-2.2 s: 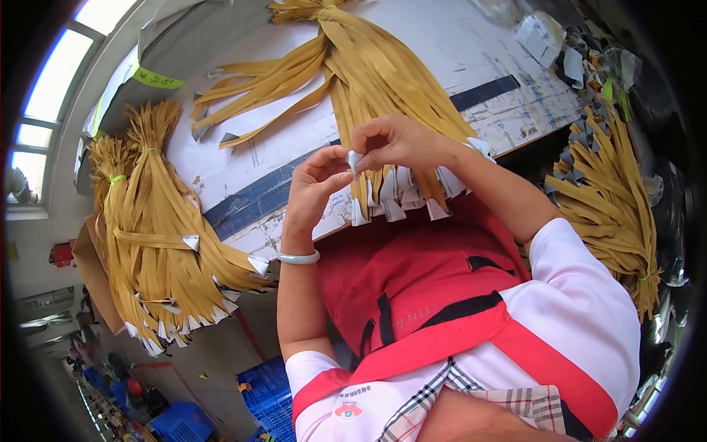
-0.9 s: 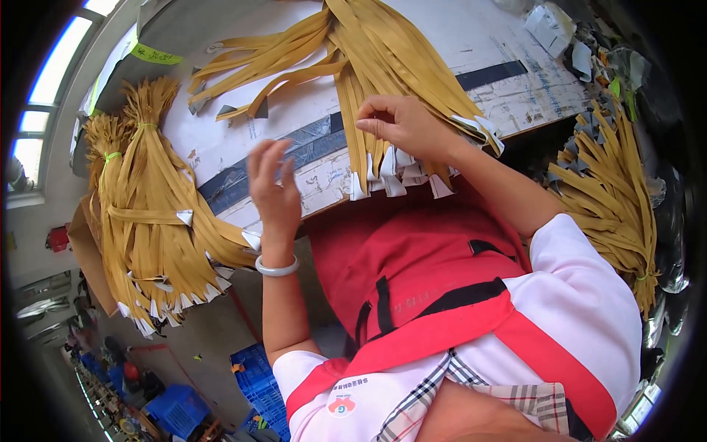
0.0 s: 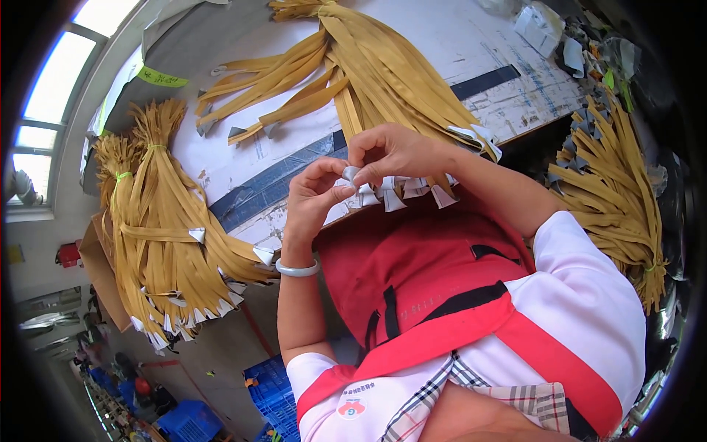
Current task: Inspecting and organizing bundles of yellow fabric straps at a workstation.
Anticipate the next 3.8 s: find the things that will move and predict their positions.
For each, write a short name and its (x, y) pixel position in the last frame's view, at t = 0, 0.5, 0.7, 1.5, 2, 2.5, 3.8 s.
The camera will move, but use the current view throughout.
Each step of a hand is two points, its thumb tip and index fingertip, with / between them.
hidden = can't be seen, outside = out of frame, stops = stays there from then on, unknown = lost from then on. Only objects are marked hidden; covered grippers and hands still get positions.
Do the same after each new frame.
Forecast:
yellow fabric strap with grey tip: (345, 105) (348, 109) (343, 109) (317, 95) stops
left hand: (353, 189)/(345, 175) (343, 174)/(342, 165) (337, 181)/(338, 178) (361, 193)/(368, 182) (360, 173)/(358, 171) (354, 171)/(354, 171) (351, 170)/(341, 177)
right hand: (357, 183)/(359, 177) (356, 164)/(354, 161) (353, 163)/(354, 164) (390, 182)/(390, 176) (369, 168)/(365, 161) (363, 173)/(361, 164) (366, 155)/(376, 159)

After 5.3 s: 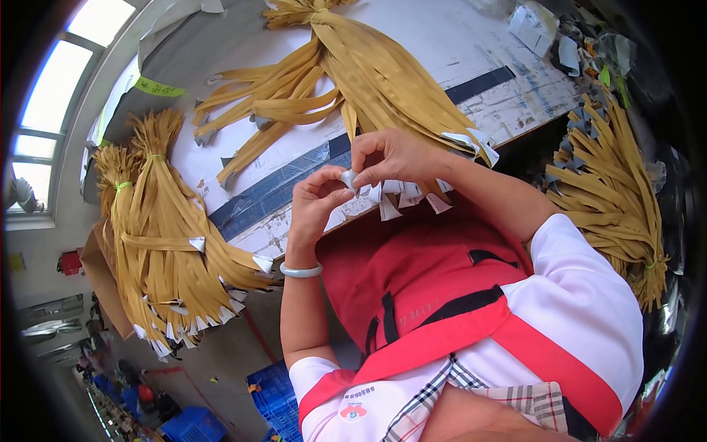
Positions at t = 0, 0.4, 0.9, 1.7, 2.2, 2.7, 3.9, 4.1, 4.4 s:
yellow fabric strap with grey tip: (348, 110) (344, 114) (342, 121) (306, 112) (306, 112) (306, 112) (306, 112) (306, 112) hidden
yellow fabric strap with grey tip: hidden hidden hidden (381, 132) (373, 136) (373, 133) (371, 132) (365, 133) (337, 123)
left hand: (351, 190)/(346, 178) (345, 176)/(341, 172) (351, 186)/(345, 188) (428, 213)/(437, 204) (399, 226)/(391, 217) (387, 234)/(382, 226) (368, 212)/(364, 201) (377, 222)/(372, 222) (315, 227)/(310, 230)
right hand: (356, 188)/(363, 182) (359, 176)/(363, 171) (357, 166)/(364, 170) (419, 175)/(423, 170) (411, 229)/(410, 215) (398, 236)/(395, 217) (382, 194)/(385, 193) (381, 209)/(390, 214) (383, 210)/(390, 207)

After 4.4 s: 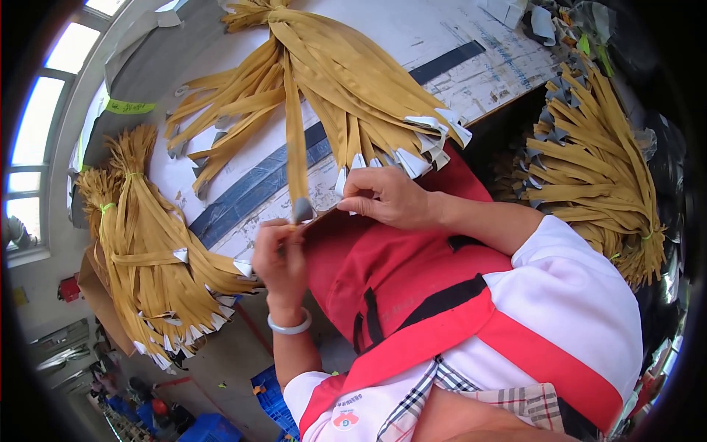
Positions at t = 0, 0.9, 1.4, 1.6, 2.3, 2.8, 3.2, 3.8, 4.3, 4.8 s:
yellow fabric strap with grey tip: (294, 122) (258, 112) (258, 112) hidden hidden hidden hidden hidden hidden hidden
yellow fabric strap with grey tip: hidden (360, 85) (349, 85) (332, 84) (320, 90) (321, 90) (274, 109) (254, 116) hidden hidden
yellow fabric strap with grey tip: hidden hidden hidden hidden hidden hidden hidden (337, 86) (317, 63) (311, 74)
left hand: (284, 229)/(279, 233) (391, 178)/(392, 173) (404, 160)/(403, 148) (393, 159)/(385, 146) (351, 172)/(345, 166) (327, 161)/(320, 150) (230, 188)/(232, 191) (331, 183)/(331, 178) (370, 135)/(370, 127) (331, 154)/(326, 149)
right hand: (346, 205)/(354, 201) (438, 144)/(438, 130) (428, 140)/(423, 128) (400, 153)/(399, 144) (360, 173)/(360, 165) (347, 149)/(344, 143) (367, 134)/(374, 136) (420, 122)/(421, 116) (383, 129)/(386, 122) (345, 156)/(349, 146)

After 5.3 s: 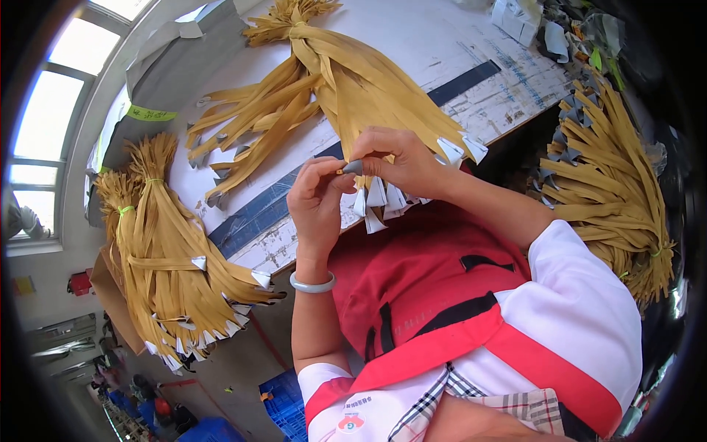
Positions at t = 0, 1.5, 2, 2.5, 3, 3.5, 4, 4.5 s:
yellow fabric strap with grey tip: hidden (360, 106) (337, 122) (336, 108) (337, 111) (327, 130) (282, 103) hidden
left hand: (345, 172)/(339, 167) (410, 188)/(409, 179) (372, 229)/(360, 225) (360, 226)/(352, 218) (343, 200)/(335, 196) (348, 223)/(348, 224) (300, 226)/(299, 221) (395, 170)/(392, 163)
right hand: (357, 161)/(356, 157) (438, 167)/(427, 159) (381, 222)/(374, 211) (372, 229)/(376, 218) (352, 206)/(359, 197) (372, 203)/(380, 206) (456, 159)/(446, 158) (412, 174)/(410, 161)

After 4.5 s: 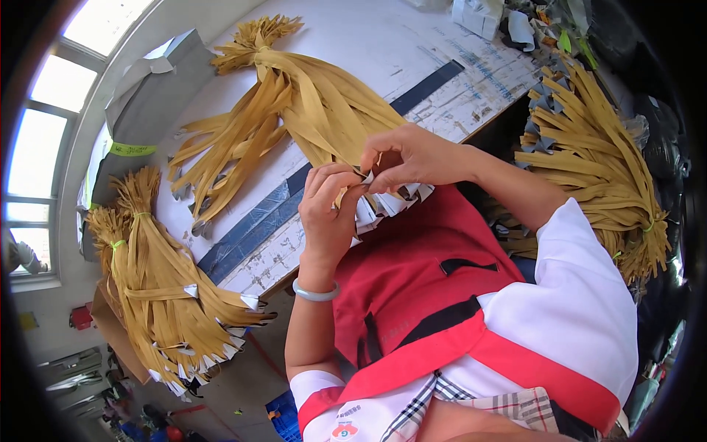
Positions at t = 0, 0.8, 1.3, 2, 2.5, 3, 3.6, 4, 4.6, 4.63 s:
yellow fabric strap with grey tip: (320, 110) (301, 123) (209, 135) (222, 140) hidden hidden hidden hidden hidden hidden
yellow fabric strap with grey tip: hidden hidden hidden (324, 119) (314, 122) (313, 125) (314, 129) (307, 138) hidden hidden
left hand: (360, 186)/(356, 179) (319, 190)/(317, 185) (178, 246)/(170, 243) (370, 194)/(364, 179) (356, 201)/(346, 197) (345, 194)/(336, 198) (335, 201)/(321, 187) (326, 210)/(325, 208) (305, 229)/(305, 225) (312, 228)/(312, 224)
right hand: (376, 188)/(374, 175) (336, 178)/(334, 176) (396, 124)/(402, 130) (381, 186)/(381, 182) (359, 194)/(358, 188) (350, 177)/(348, 180) (345, 185)/(346, 181) (347, 192)/(358, 199) (419, 153)/(424, 143) (420, 153)/(425, 142)

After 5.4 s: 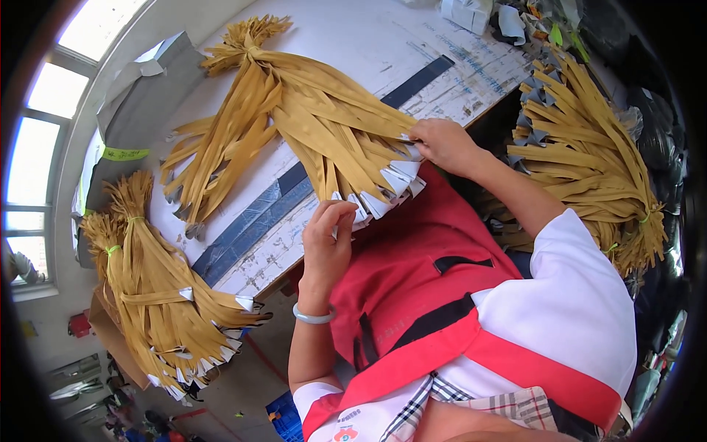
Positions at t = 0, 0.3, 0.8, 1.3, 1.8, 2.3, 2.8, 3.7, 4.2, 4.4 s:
yellow fabric strap with grey tip: (345, 94) (329, 110) hidden hidden hidden hidden hidden hidden hidden hidden
yellow fabric strap with grey tip: hidden hidden (316, 139) (308, 139) (290, 135) (294, 140) (296, 144) (293, 143) (289, 145) (292, 149)
left hand: (351, 213)/(353, 207) (360, 181)/(358, 173) (359, 216)/(356, 211) (364, 217)/(363, 206) (328, 208)/(321, 207) (333, 213)/(323, 208) (343, 215)/(336, 210) (325, 215)/(316, 212) (314, 214)/(310, 206) (321, 223)/(322, 220)
right hand: (416, 145)/(414, 137) (374, 162)/(370, 156) (380, 205)/(387, 192) (371, 210)/(377, 202) (340, 207)/(339, 203) (333, 205)/(337, 202) (340, 208)/(343, 204) (332, 209)/(332, 200) (324, 198)/(324, 196) (326, 203)/(334, 207)

